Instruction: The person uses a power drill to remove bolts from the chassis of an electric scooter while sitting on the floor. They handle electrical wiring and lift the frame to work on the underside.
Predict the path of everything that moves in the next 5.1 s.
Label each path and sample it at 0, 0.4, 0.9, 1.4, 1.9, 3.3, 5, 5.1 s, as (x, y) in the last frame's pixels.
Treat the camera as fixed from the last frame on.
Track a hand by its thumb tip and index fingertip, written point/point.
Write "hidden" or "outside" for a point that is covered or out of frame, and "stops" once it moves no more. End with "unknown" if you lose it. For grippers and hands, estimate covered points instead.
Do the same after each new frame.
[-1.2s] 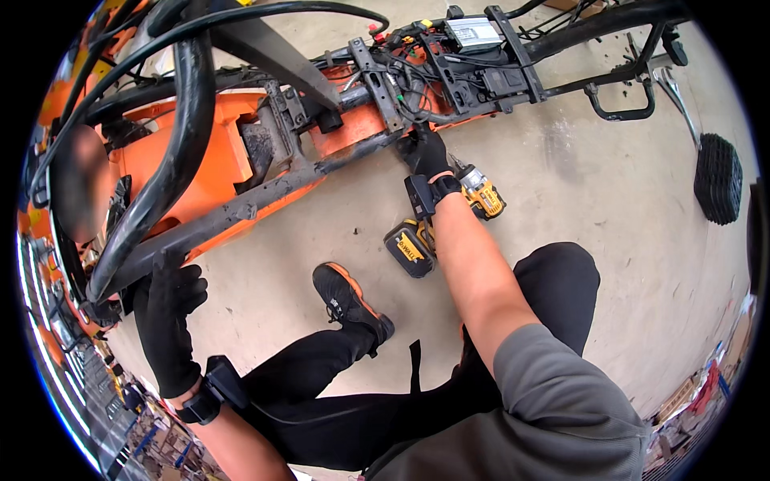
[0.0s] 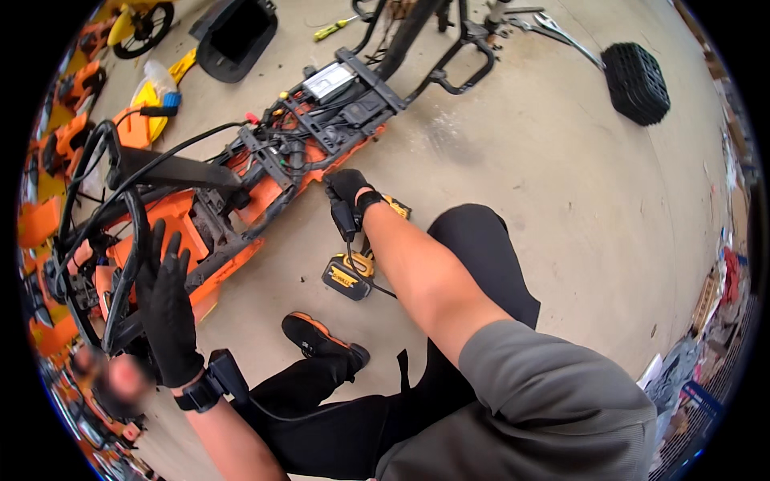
black scooter chassis with orange panels: (259, 166) (262, 157) (255, 165) (240, 173) (253, 174) (270, 170) stops
left hand: (162, 258)/(152, 229) (117, 233)/(146, 187) (114, 240)/(125, 208) (111, 244)/(118, 200) (114, 257)/(138, 209) (148, 272)/(130, 257) (140, 282)/(129, 261) (139, 280)/(127, 260)
right hand: (324, 186)/(329, 189) (410, 104)/(425, 111) (451, 45)/(445, 52) (445, 63)/(448, 67) (385, 124)/(378, 124) (385, 132)/(388, 135) (302, 208)/(298, 205) (303, 209)/(300, 206)

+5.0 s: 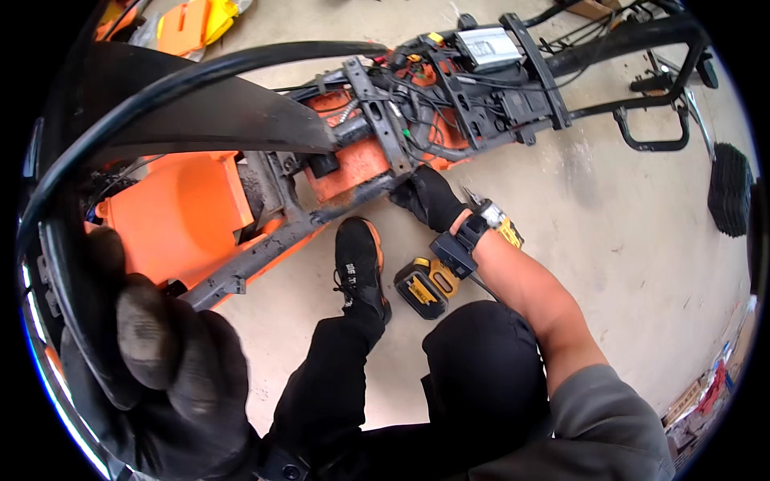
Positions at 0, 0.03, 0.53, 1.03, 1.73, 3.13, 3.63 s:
black scooter chassis with orange panels: (367, 124) (369, 123) (361, 124) (367, 123) (382, 119) (369, 122) (371, 121)
left hand: (147, 331)/(124, 277) (146, 326)/(120, 275) (141, 355)/(96, 261) (129, 350)/(91, 285) (62, 324)/(92, 328) (66, 317)/(100, 354) (68, 339)/(98, 322)
right hand: (397, 185)/(393, 180) (396, 187)/(393, 180) (402, 164)/(395, 172) (381, 174)/(377, 183) (375, 189)/(373, 194) (374, 179)/(368, 175) (369, 181)/(362, 179)

